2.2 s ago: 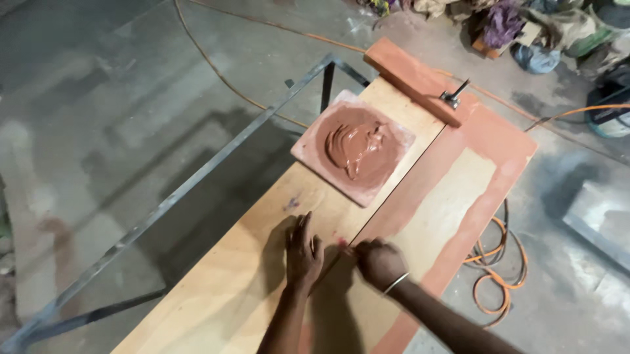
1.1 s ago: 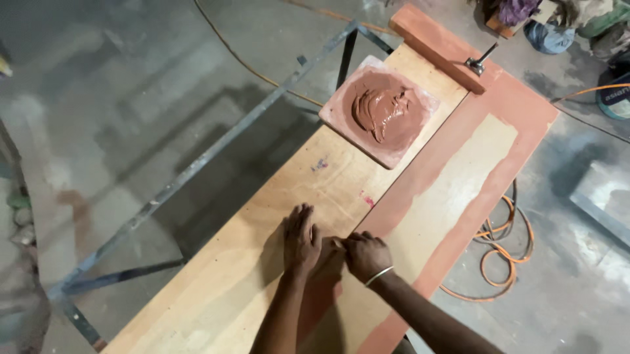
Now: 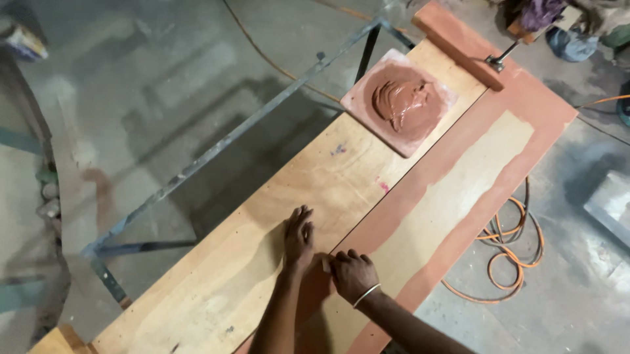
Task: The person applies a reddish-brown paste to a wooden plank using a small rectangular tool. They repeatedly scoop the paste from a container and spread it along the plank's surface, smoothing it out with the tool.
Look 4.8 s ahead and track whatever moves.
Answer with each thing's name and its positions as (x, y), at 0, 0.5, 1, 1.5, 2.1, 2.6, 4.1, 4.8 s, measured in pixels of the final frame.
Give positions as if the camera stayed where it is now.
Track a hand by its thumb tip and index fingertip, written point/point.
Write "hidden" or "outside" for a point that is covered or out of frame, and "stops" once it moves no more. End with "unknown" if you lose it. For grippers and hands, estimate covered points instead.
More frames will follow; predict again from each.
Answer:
small rectangular putty scraper: (328, 263) (331, 293) (364, 235) (320, 289) (346, 265) (310, 331) outside outside
left hand: (310, 223)/(310, 209) (295, 262)/(288, 239) (290, 258)/(281, 235) (272, 250)/(265, 232) (261, 293)/(259, 268) (265, 290)/(261, 266) (232, 339)/(231, 311) (208, 335)/(202, 307)
right hand: (337, 269)/(336, 263) (343, 307)/(333, 293) (360, 237)/(361, 235) (334, 299)/(317, 283) (353, 268)/(353, 262) (317, 345)/(310, 329) outside outside

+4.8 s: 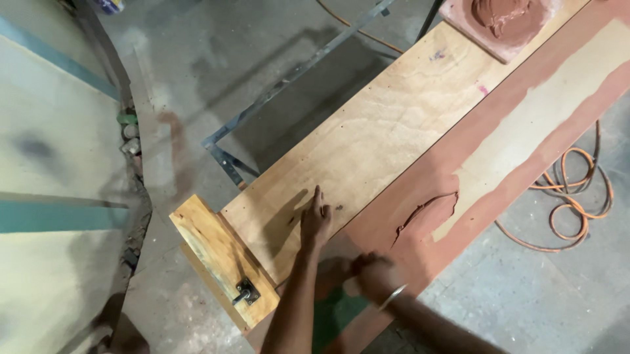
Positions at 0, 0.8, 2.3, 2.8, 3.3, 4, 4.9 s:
small rectangular putty scraper: (355, 267) (391, 275) (390, 331) (426, 289) outside (370, 333) (323, 338)
left hand: (326, 205)/(317, 186) (346, 222)/(334, 200) (322, 317)/(312, 294) outside outside outside outside/(283, 347)
right hand: (360, 266)/(359, 258) (407, 262)/(407, 255) (404, 348)/(395, 331) (429, 287)/(433, 286) outside (376, 342)/(379, 339) (330, 348)/(328, 329)

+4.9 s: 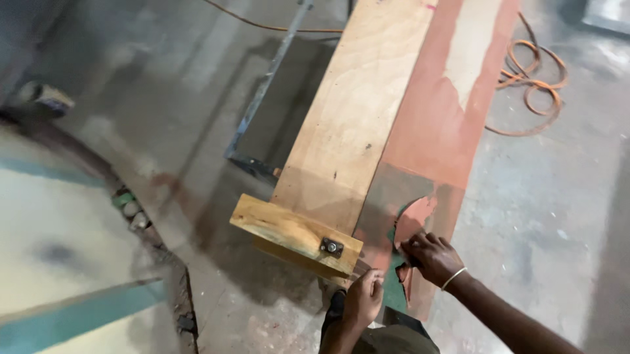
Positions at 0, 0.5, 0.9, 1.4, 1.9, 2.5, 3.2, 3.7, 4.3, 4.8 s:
small rectangular putty scraper: (406, 252) (400, 246) (412, 295) (416, 278) (406, 296) (412, 307) (372, 293) (320, 314) (257, 194) (245, 80)
left hand: (379, 282)/(380, 274) (364, 288)/(366, 282) (350, 298)/(352, 290) (349, 308)/(353, 304) (339, 308)/(343, 304) (335, 294)/(327, 304) (301, 287)/(296, 295) (290, 258)/(286, 270) (232, 159)/(240, 160) (214, 39)/(216, 52)
right hand: (416, 255)/(406, 244) (411, 253)/(405, 243) (422, 302)/(414, 284) (423, 292)/(421, 276) (414, 313)/(418, 298) (410, 322)/(418, 302) (370, 297)/(368, 294) (325, 321)/(326, 315) (264, 199)/(262, 194) (252, 81)/(249, 81)

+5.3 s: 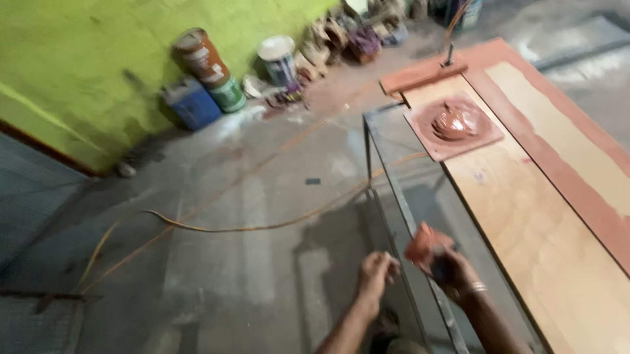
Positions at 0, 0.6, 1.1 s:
small rectangular putty scraper: (429, 249) (463, 133) (474, 106)
left hand: (384, 252)/(391, 260) (420, 132)/(425, 136) (431, 119)/(434, 123)
right hand: (447, 252)/(439, 250) (468, 133)/(464, 139) (472, 113)/(474, 107)

